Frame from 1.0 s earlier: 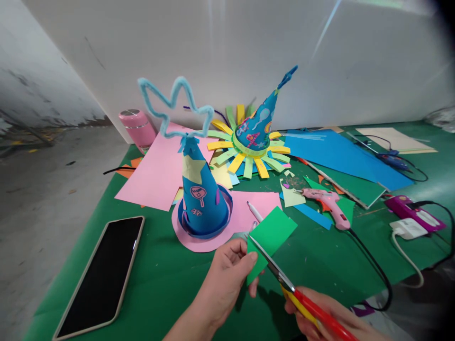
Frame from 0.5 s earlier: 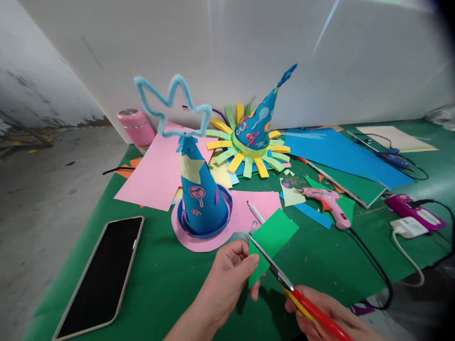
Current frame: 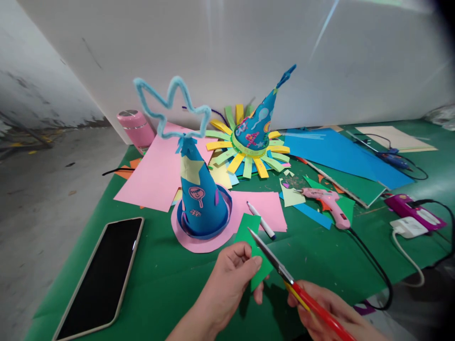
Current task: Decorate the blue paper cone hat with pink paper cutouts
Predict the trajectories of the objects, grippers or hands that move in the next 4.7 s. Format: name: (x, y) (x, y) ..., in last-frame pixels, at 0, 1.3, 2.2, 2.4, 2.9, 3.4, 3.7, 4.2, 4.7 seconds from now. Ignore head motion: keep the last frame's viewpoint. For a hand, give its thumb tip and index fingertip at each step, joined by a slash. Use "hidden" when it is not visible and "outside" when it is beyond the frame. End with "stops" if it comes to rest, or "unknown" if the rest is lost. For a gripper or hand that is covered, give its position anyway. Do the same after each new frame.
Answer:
red and yellow handled scissors: hidden (292, 226) (316, 226) stops
folded green paper triangle: (260, 268) (266, 261) (265, 250) (267, 250) (258, 246) (264, 249) (253, 250) (246, 251) (252, 235)
left hand: (264, 257)/(252, 268) (267, 259)/(260, 259) (253, 245)/(259, 260) (256, 248)/(264, 261) (255, 253)/(256, 251) (253, 259)/(259, 254) (255, 255)/(255, 260) (245, 243)/(248, 271) (251, 246)/(244, 236)

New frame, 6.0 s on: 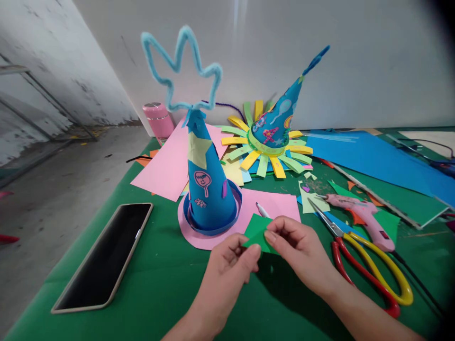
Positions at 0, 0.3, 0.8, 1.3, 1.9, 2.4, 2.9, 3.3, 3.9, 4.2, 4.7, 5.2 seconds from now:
folded green paper triangle: (260, 242) (256, 242) (255, 244) (254, 240) (257, 244) (259, 245) (257, 244) (260, 247) (265, 263) (266, 265) (269, 258) (253, 235)
left hand: (252, 240)/(255, 258) (261, 249)/(259, 261) (259, 251)/(257, 259) (255, 245)/(251, 257) (251, 252)/(253, 265) (252, 251)/(258, 256) (259, 245)/(259, 260) (262, 250)/(263, 267) (264, 254)/(269, 266) (263, 253)/(269, 266) (269, 261)/(268, 268) (254, 241)/(256, 239)
right hand: (267, 234)/(271, 241) (261, 242)/(265, 244) (262, 244)/(266, 248) (259, 243)/(263, 247) (260, 245)/(260, 250) (260, 242)/(268, 250) (261, 242)/(266, 245) (264, 247)/(254, 241) (272, 253)/(257, 252) (274, 254)/(260, 259) (271, 248)/(255, 225) (257, 250)/(257, 240)

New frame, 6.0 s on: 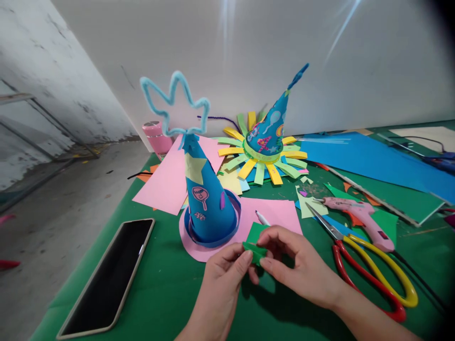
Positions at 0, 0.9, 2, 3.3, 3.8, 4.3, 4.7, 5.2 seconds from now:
folded green paper triangle: (255, 253) (258, 273) (259, 256) (256, 246) (257, 249) (258, 250) (258, 251) (259, 254)
left hand: (255, 253)/(259, 254) (259, 276)/(269, 279) (254, 257)/(256, 248) (253, 258)/(255, 250) (252, 254)/(255, 251) (252, 253)/(258, 256) (253, 254)/(258, 260) (255, 255)/(258, 261)
right hand: (263, 262)/(260, 252) (265, 271)/(266, 278) (270, 267)/(261, 255) (262, 253)/(265, 233) (258, 246)/(260, 247) (259, 248)/(264, 251) (260, 248)/(267, 254) (261, 245)/(268, 256)

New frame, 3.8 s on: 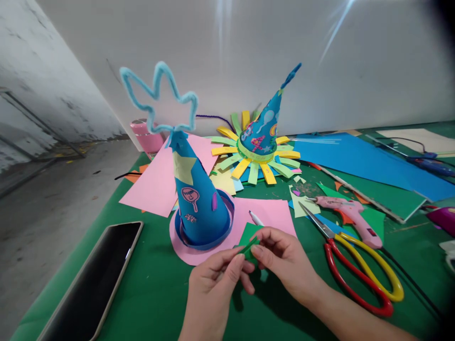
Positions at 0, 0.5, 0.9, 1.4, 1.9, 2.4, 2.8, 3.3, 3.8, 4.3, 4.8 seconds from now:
folded green paper triangle: (250, 251) (250, 253) (251, 254) (252, 256) (244, 254) (244, 255) (245, 256) (246, 258) (251, 263) stops
left hand: (244, 257)/(247, 254) (245, 256)/(251, 259) (246, 256)/(251, 263) (247, 258)/(251, 264) (254, 261)/(251, 260) (253, 264)/(249, 270) (252, 264)/(248, 272) (253, 264)/(250, 267) (249, 270)/(250, 283) (247, 269)/(248, 283) (255, 270)/(255, 285)
right hand: (251, 248)/(253, 250) (252, 250)/(257, 253) (252, 250)/(260, 256) (254, 247)/(261, 258) (255, 253)/(259, 262) (253, 253)/(256, 262) (252, 253)/(257, 265) (254, 252)/(257, 263) (256, 256)/(261, 265) (256, 256)/(261, 265) (255, 260)/(262, 269)

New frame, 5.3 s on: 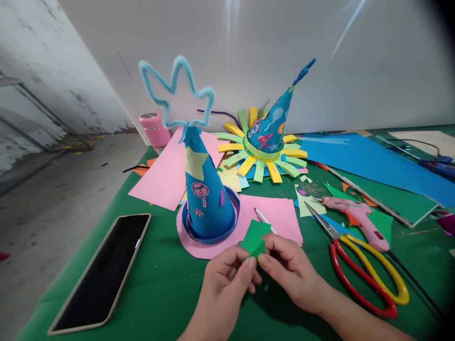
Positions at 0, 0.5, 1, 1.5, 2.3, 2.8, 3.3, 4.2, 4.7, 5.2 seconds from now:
folded green paper triangle: (258, 250) (257, 251) (252, 255) (249, 251) (252, 257) (244, 264) (247, 260) (248, 244) (250, 249) (253, 261)
left hand: (258, 261)/(257, 274) (258, 260)/(255, 277) (263, 262)/(263, 271) (257, 255)/(253, 271) (244, 253)/(249, 253) (238, 243)/(237, 261) (237, 243)/(244, 255) (249, 250)/(245, 266) (255, 254)/(252, 277) (247, 253)/(247, 273)
right hand: (259, 255)/(271, 268) (260, 254)/(266, 266) (262, 251)/(267, 263) (258, 243)/(263, 265) (262, 263)/(268, 276) (256, 272)/(263, 288) (259, 264)/(266, 279) (270, 238)/(260, 251) (257, 253)/(262, 267) (256, 259)/(267, 272)

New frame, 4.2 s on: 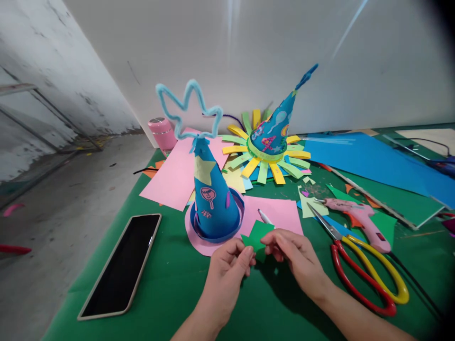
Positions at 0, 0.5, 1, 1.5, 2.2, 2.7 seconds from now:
folded green paper triangle: (252, 242) (255, 247) (257, 258) (256, 249) stops
left hand: (254, 248)/(250, 263) (259, 252)/(256, 273) (251, 251)/(252, 270) (262, 256)/(257, 272) (248, 241)/(252, 259) (250, 243)/(251, 257)
right hand: (273, 238)/(263, 250) (261, 251)/(266, 264) (260, 257)/(270, 269) (261, 250)/(271, 263) (262, 249)/(269, 264) (263, 256)/(262, 252)

